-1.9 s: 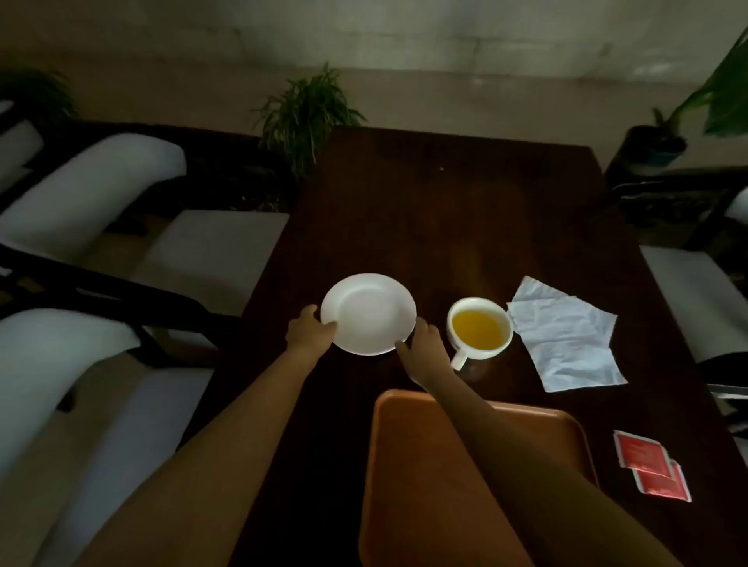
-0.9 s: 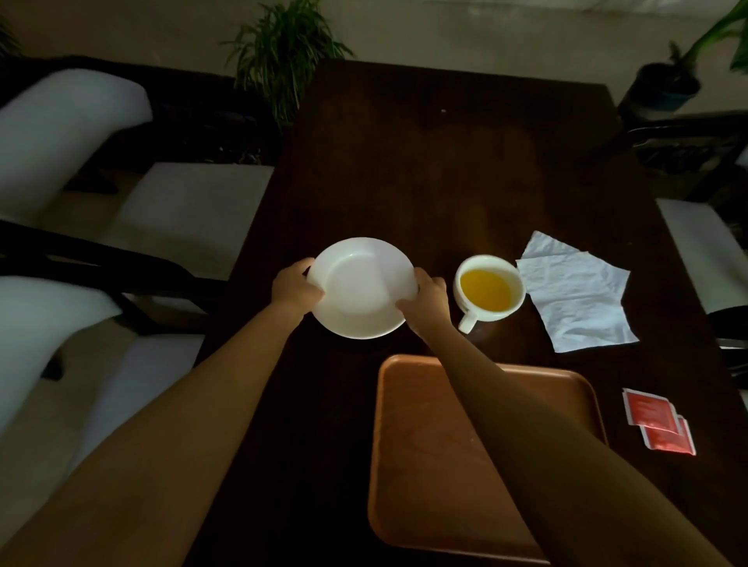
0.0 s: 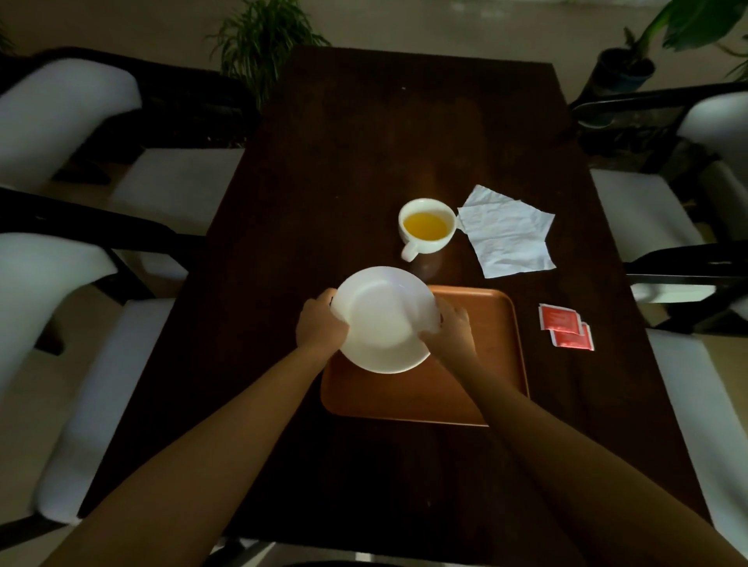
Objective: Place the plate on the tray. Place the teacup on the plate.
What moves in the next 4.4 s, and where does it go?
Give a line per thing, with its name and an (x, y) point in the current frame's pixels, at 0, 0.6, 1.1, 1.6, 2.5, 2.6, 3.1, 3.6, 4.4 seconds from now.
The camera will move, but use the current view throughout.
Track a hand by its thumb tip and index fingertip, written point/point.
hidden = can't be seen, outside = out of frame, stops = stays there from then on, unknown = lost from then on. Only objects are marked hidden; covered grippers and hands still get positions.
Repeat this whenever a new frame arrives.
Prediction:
white plate: (385, 319) (396, 335) (395, 346) stops
white teacup: (427, 226) (427, 226) (427, 226) (426, 228) (424, 232) (425, 234) (407, 265) (396, 322) (397, 321)
left hand: (339, 321)/(337, 294) (354, 331)/(345, 309) (357, 263)/(353, 252) (396, 215)/(402, 214) (405, 246)/(408, 212) (406, 247)/(408, 211) (390, 288)/(388, 252) (381, 356)/(371, 299) (373, 341)/(363, 292)
right hand: (426, 326)/(429, 304) (435, 351)/(445, 321) (456, 288)/(462, 272) (454, 237)/(443, 232) (426, 252)/(446, 215) (428, 254)/(448, 216) (419, 290)/(432, 242) (407, 357)/(415, 302) (422, 362)/(436, 301)

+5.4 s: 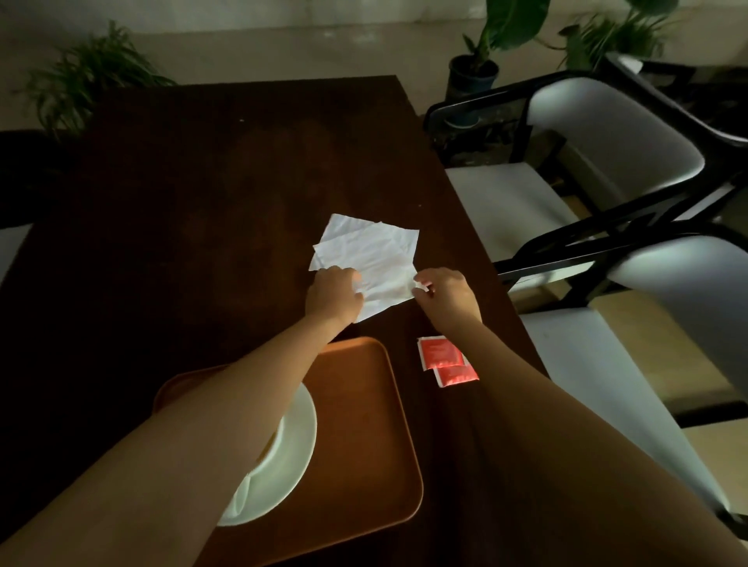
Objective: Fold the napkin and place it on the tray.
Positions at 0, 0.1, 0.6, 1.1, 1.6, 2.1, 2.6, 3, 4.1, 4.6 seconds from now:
white paper napkin: (369, 271) (370, 270) (365, 275) (360, 275) (367, 279) (364, 281) (357, 257) (327, 276) (300, 290) (300, 290)
white paper napkin: (366, 242) (366, 242) (366, 242) (366, 242) (366, 242) (366, 242) (366, 242) (366, 242) (365, 250) (361, 260)
left hand: (357, 291)/(357, 276) (357, 283)/(355, 268) (364, 276)/(362, 263) (370, 271)/(364, 255) (350, 276)/(349, 270) (344, 257)/(345, 260) (333, 237)/(337, 232) (313, 271)/(318, 268) (362, 228)/(371, 236) (331, 248)/(334, 217)
right hand: (417, 288)/(418, 276) (411, 277)/(418, 263) (406, 270)/(411, 267) (389, 257)/(391, 261) (391, 261)/(390, 257) (387, 260)/(382, 253) (382, 236)/(385, 236) (341, 242)/(341, 215) (357, 260)/(366, 233) (374, 255)/(385, 250)

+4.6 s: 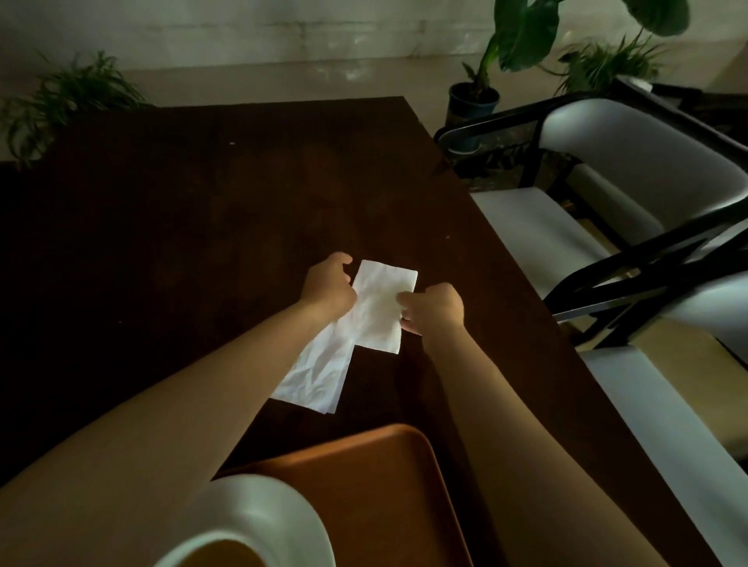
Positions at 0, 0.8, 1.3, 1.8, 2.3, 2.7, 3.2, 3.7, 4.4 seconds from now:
white paper napkin: (320, 367) (320, 367) (320, 367) (320, 367) (320, 367) (317, 358) (327, 349) (366, 355) (405, 549)
white paper napkin: (380, 305) (396, 294) (365, 383) (404, 503) (394, 511) (400, 548) (400, 548) (400, 548) hidden
left hand: (343, 293)/(346, 254) (352, 262)/(337, 247) (336, 366)/(353, 351) (383, 497)/(353, 426) (386, 511)/(351, 438) (286, 355)/(269, 307) (291, 354)/(274, 332) (355, 349)/(350, 341) (373, 563)/(359, 501)
right hand: (400, 302)/(412, 294) (401, 262)/(405, 255) (392, 357)/(408, 334) (423, 469)/(424, 462) (414, 491)/(419, 440) (426, 518)/(390, 480) (405, 413)/(390, 384) (384, 337)/(382, 358) (425, 492)/(428, 471)

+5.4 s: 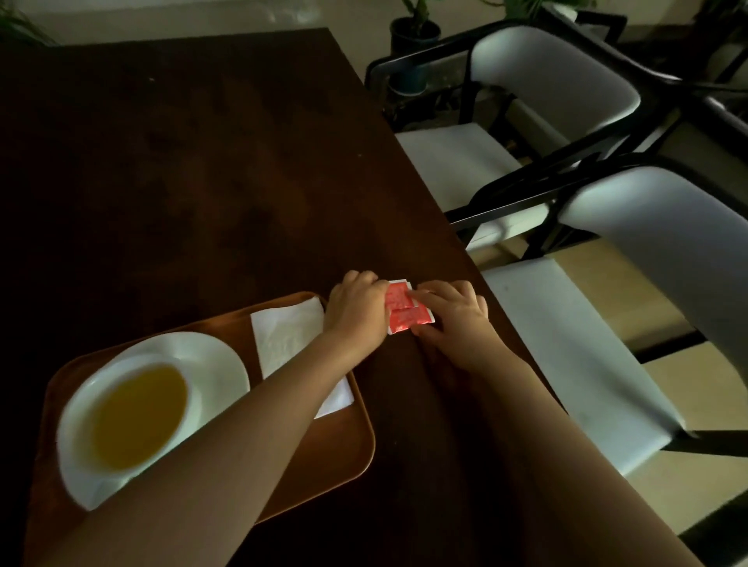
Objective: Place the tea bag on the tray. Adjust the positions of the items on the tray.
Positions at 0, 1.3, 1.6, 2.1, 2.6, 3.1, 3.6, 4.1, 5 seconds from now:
red tea bag packets: (406, 306) (366, 375) outside outside (321, 455) (316, 455) (315, 461) (315, 465) (295, 485)
left hand: (392, 307)/(385, 273) (327, 382)/(341, 346) (134, 530)/(189, 461) outside/(128, 498) (301, 445)/(290, 413) (295, 444)/(280, 424) (293, 448)/(277, 426) (283, 450)/(266, 417) (111, 492)/(81, 412)
right hand: (410, 321)/(409, 285) (394, 339)/(390, 304) (267, 549)/(254, 446) outside/(198, 459) (335, 434)/(338, 393) (335, 435)/(331, 405) (333, 444)/(339, 413) (345, 435)/(347, 407) (155, 465)/(159, 367)

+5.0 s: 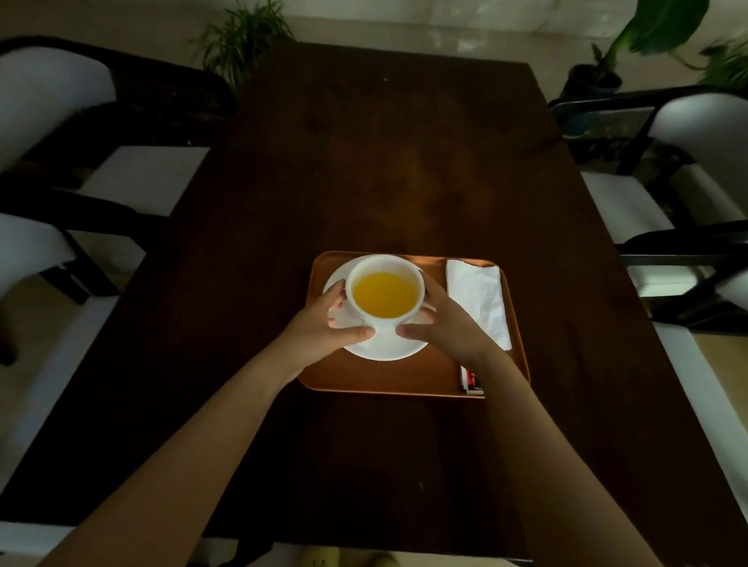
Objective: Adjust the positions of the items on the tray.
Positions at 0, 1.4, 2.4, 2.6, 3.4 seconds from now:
left hand: (378, 328)/(364, 276) (335, 287)/(343, 264) (330, 295)/(332, 274) (304, 267)/(307, 247) (467, 328)/(479, 303)
right hand: (392, 328)/(404, 270) (427, 331)/(439, 312) (432, 333)/(440, 313) (446, 331)/(456, 304) (493, 326)/(486, 302)

